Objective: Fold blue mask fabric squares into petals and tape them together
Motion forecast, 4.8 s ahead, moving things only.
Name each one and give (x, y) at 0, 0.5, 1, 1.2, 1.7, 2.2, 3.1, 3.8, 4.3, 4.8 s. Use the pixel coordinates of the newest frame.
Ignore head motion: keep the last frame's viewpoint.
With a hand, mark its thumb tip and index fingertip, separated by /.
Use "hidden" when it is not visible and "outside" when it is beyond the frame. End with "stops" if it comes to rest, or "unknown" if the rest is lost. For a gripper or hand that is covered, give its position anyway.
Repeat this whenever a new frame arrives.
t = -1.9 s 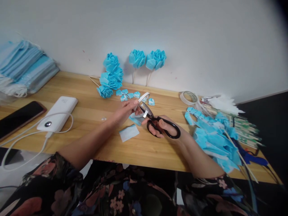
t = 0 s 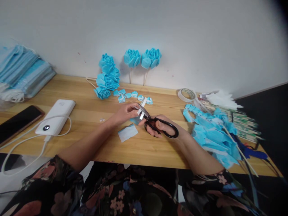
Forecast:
thin roll of white tape: (142, 105) (142, 105) (142, 102) (143, 103) (137, 101) (135, 100) (140, 100) (142, 100) stops
left hand: (141, 112)/(141, 114) (141, 111)/(140, 114) (141, 107)/(143, 114) (142, 108)/(143, 113) (136, 103)/(138, 108) (136, 102)/(141, 103) (138, 104)/(143, 101) (139, 106)/(144, 104) stops
right hand: (156, 123)/(140, 127) (156, 124)/(140, 126) (155, 121)/(147, 128) (153, 124)/(140, 126) (151, 123)/(141, 125) (150, 123)/(141, 124) (153, 118)/(147, 125) (152, 119)/(150, 127) (151, 118)/(145, 124) (149, 119)/(141, 121)

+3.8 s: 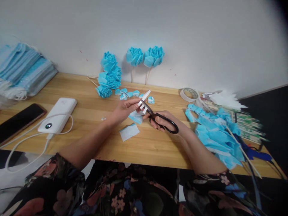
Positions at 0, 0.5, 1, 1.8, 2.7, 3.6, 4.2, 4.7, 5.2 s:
black scissors: (157, 118) (156, 118) (156, 118) (151, 128) (156, 120) (155, 120) (157, 119) (182, 112) (223, 130)
thin roll of white tape: (144, 99) (145, 98) (145, 99) (143, 97) (144, 98) (145, 99) (147, 99) (151, 106) (177, 129)
left hand: (142, 105)/(146, 104) (142, 105)/(146, 105) (140, 104)/(145, 105) (140, 100)/(142, 104) (139, 100)/(140, 108) (140, 102)/(138, 112) (140, 103)/(143, 105) (146, 110)/(146, 114) (173, 133)/(177, 131)
right hand: (155, 118)/(152, 126) (153, 117)/(146, 124) (151, 118)/(143, 120) (144, 135)/(140, 128) (156, 122)/(144, 123) (152, 118)/(154, 130) (155, 116)/(151, 128) (174, 122)/(165, 103) (226, 129)/(209, 117)

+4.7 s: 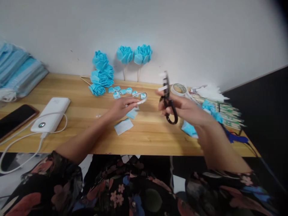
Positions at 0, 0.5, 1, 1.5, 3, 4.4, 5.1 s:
black scissors: (168, 102) (201, 114) (153, 133) stops
thin roll of white tape: (140, 98) (167, 121) (156, 118) stops
blue and white mask fabric square: (134, 109) (134, 109) (134, 109) (129, 109) (130, 100) (133, 103) (134, 103)
left hand: (138, 105)/(139, 108) (165, 125)/(168, 123) (129, 100)/(132, 99) (124, 103)/(129, 102) (131, 99)/(133, 89) (136, 102)/(138, 93) (137, 107)/(137, 92)
right hand: (162, 112)/(154, 96) (203, 113)/(192, 106) (153, 128)/(154, 130) (139, 111)/(134, 108) (146, 102)/(142, 93) (142, 103)/(142, 104) (141, 104)/(139, 96)

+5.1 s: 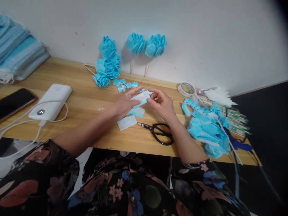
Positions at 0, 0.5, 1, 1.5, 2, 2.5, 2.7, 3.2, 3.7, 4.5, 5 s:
blue and white mask fabric square: (141, 98) (143, 93) (146, 96) (148, 93) (145, 95) (145, 95) (146, 95) (142, 91) (143, 93) stops
left hand: (143, 102)/(145, 87) (144, 99)/(144, 94) (143, 100)/(144, 93) (146, 98)/(142, 102) (144, 98)/(139, 102) (143, 96)/(139, 103) (143, 91)/(139, 102) (142, 94)/(139, 98) (143, 97)/(140, 102) (146, 99)/(141, 106) (143, 98)/(140, 104)
right hand: (148, 99)/(147, 91) (150, 97)/(150, 87) (146, 100)/(145, 99) (146, 100)/(148, 102) (145, 100)/(147, 106) (144, 103)/(148, 108) (144, 102)/(147, 107) (154, 94)/(154, 85) (147, 103)/(143, 102) (147, 98)/(150, 99) (146, 99)/(145, 95)

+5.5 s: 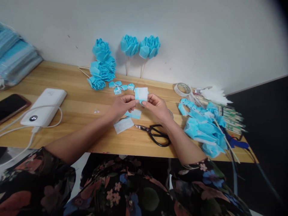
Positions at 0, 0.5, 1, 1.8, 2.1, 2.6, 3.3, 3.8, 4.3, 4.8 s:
blue and white mask fabric square: (141, 95) (143, 98) (142, 102) (144, 103) (143, 105) (141, 105) (138, 105) (137, 105) (140, 100) (140, 103)
left hand: (140, 102)/(135, 106) (139, 99)/(137, 104) (141, 102)/(138, 106) (142, 105)/(139, 110) (141, 104)/(138, 110) (139, 102)/(137, 107) (139, 99)/(137, 105) (140, 99)/(137, 104) (139, 99)/(138, 101) (140, 101)/(138, 105)
right hand: (141, 102)/(143, 102) (139, 104)/(141, 104) (145, 98)/(144, 98) (141, 102)/(143, 102) (142, 102)/(143, 103) (144, 101)/(145, 100) (142, 103)/(141, 103) (142, 103)/(139, 104) (147, 98)/(144, 92) (144, 99)/(144, 98)

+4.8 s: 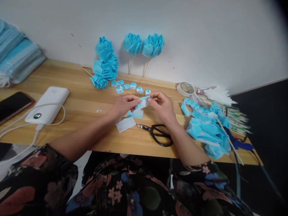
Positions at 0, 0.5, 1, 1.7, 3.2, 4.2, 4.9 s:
right hand: (147, 99)/(147, 97) (146, 102)/(143, 103) (149, 100)/(147, 93) (141, 103)/(141, 93) (142, 104)/(141, 92) (145, 101)/(148, 87) (142, 104)/(144, 88)

